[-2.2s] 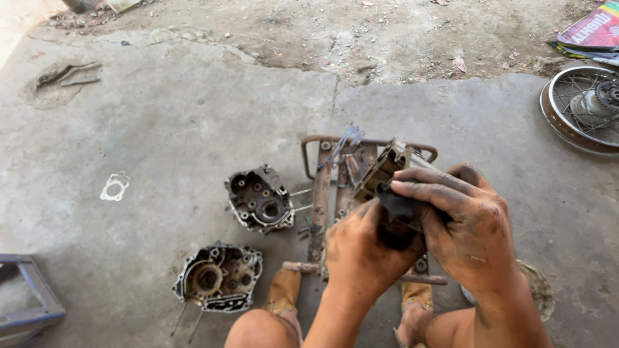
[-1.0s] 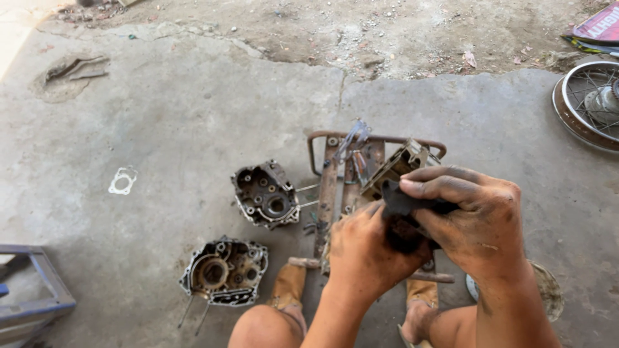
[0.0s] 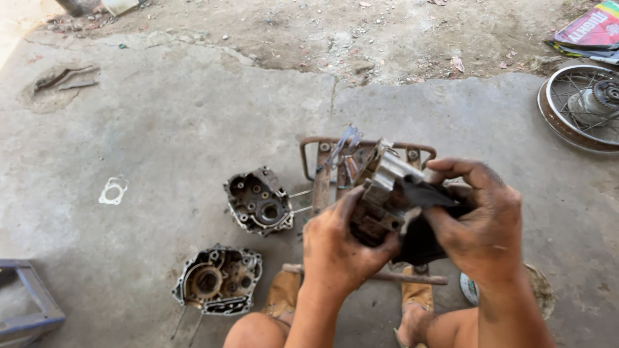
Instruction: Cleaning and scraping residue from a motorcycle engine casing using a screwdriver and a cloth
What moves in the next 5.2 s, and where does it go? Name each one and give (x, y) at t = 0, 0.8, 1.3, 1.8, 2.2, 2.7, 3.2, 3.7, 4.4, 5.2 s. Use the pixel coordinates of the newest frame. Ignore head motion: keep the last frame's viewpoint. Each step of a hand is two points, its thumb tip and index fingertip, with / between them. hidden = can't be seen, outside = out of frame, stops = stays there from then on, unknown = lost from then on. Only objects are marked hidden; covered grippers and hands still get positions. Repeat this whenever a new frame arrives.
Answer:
grimy metal engine casing half: (385, 191) (380, 190) (384, 192) (383, 193) (380, 190) (379, 191) (383, 194) (378, 191) (371, 191) (367, 190)
black cloth rag: (424, 222) (403, 247) (419, 230) (402, 235) (400, 227) (407, 223) (407, 233) (399, 222) (387, 249) (381, 256)
left hand: (391, 235)/(366, 190) (385, 232)/(360, 186) (391, 235)/(369, 187) (388, 238)/(364, 189) (385, 238)/(364, 186) (388, 234)/(362, 186) (386, 240)/(364, 190) (387, 232)/(361, 187) (378, 233)/(357, 189) (377, 231)/(356, 198)
right hand: (427, 207)/(434, 170) (399, 212)/(388, 197) (406, 221)/(400, 205) (397, 229)/(391, 213) (391, 236)/(380, 215) (398, 228)/(389, 206) (410, 233)/(393, 214) (413, 222)/(392, 201) (397, 220)/(380, 200) (386, 226)/(370, 200)

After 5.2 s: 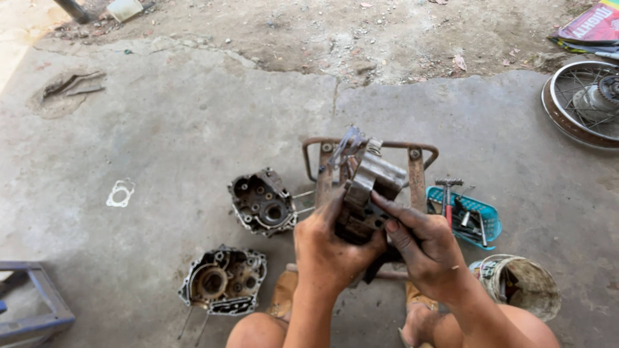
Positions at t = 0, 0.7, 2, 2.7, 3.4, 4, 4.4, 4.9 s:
grimy metal engine casing half: (370, 191) (372, 193) (372, 189) (375, 211) (377, 220) (368, 202) (373, 195) (395, 215)
black cloth rag: (385, 257) (398, 263) (413, 251) (411, 202) (406, 182) (463, 190) (410, 159) (419, 170)
left hand: (381, 232)/(359, 199) (379, 232)/(359, 200) (394, 222)/(355, 193) (375, 226)/(334, 151) (402, 246)/(359, 191) (398, 216)/(338, 185) (373, 225)/(345, 181) (403, 234)/(386, 192)
right hand: (390, 227)/(373, 202) (396, 229)/(376, 208) (402, 223)/(396, 214) (392, 207)/(398, 194) (403, 184)/(401, 171) (554, 196)/(598, 172) (410, 202)/(411, 188) (415, 210)/(418, 191)

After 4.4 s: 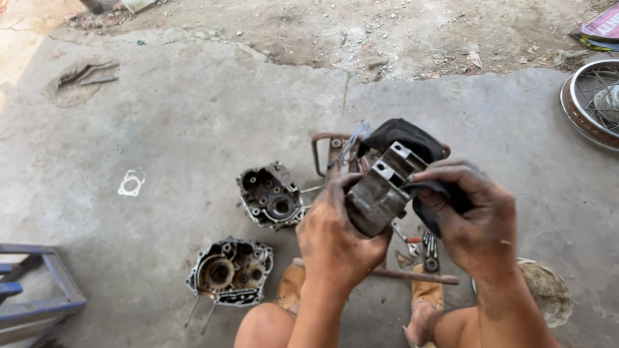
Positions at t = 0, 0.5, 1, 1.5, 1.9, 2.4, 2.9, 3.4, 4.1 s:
grimy metal engine casing half: (383, 189) (405, 210) (430, 209) (430, 216) (441, 219) (437, 225) (433, 223) (435, 226) (427, 222)
black cloth rag: (421, 155) (430, 166) (463, 176) (452, 175) (468, 180) (462, 182) (462, 197) (462, 188) (454, 176)
left hand: (382, 220)/(355, 176) (412, 229)/(396, 186) (433, 240)/(419, 191) (423, 243)/(420, 194) (432, 247)/(434, 195) (432, 249)/(433, 199) (427, 249)/(431, 201) (431, 248)/(432, 202) (414, 248)/(421, 198)
right hand: (420, 197)/(421, 183) (424, 205)/(428, 186) (473, 173)/(486, 171) (442, 214)/(453, 209) (464, 219)/(480, 218) (448, 213)/(456, 210) (453, 197)/(470, 191) (449, 210)/(462, 210) (447, 231)/(434, 227)

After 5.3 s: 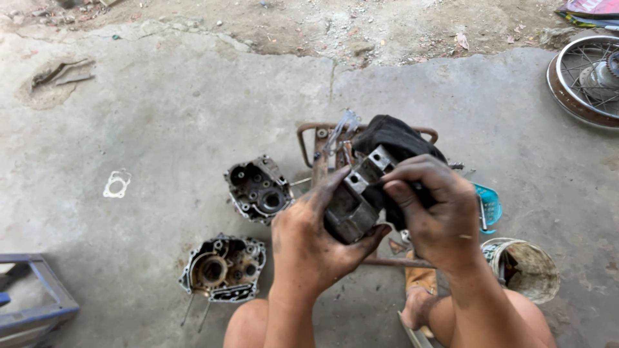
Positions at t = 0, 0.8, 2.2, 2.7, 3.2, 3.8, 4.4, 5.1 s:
grimy metal engine casing half: (363, 191) (361, 188) (370, 198) (370, 196) (368, 196) (364, 197) (362, 205) (357, 217)
black cloth rag: (401, 145) (395, 149) (395, 151) (399, 151) (394, 151) (391, 149) (382, 154) (378, 166)
left hand: (381, 232)/(347, 170) (362, 232)/(329, 164) (364, 245)/(365, 195) (359, 247)/(359, 194) (362, 243)/(360, 194) (363, 249)/(351, 196) (373, 253)/(340, 202) (371, 267)/(354, 208)
right hand: (388, 188)/(389, 185) (372, 229)/(357, 208) (391, 217)/(384, 205) (387, 230)/(375, 218) (387, 223)/(376, 213) (383, 236)/(371, 222) (396, 209)/(396, 197) (373, 220)/(370, 210)

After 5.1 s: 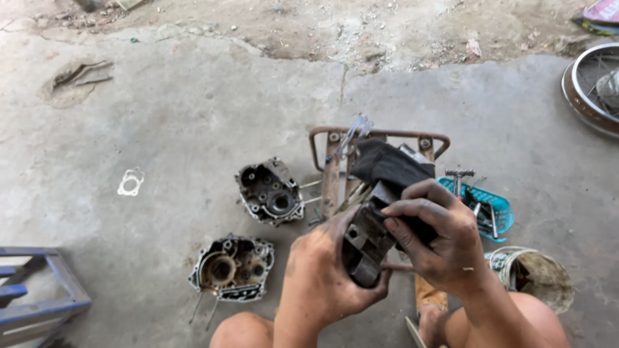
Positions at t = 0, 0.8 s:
grimy metal engine casing half: (375, 220) (411, 217)
black cloth rag: (397, 169) (441, 171)
left hand: (389, 271)/(372, 211) (423, 242)/(398, 197)
right hand: (390, 224)/(387, 214) (437, 232)/(443, 230)

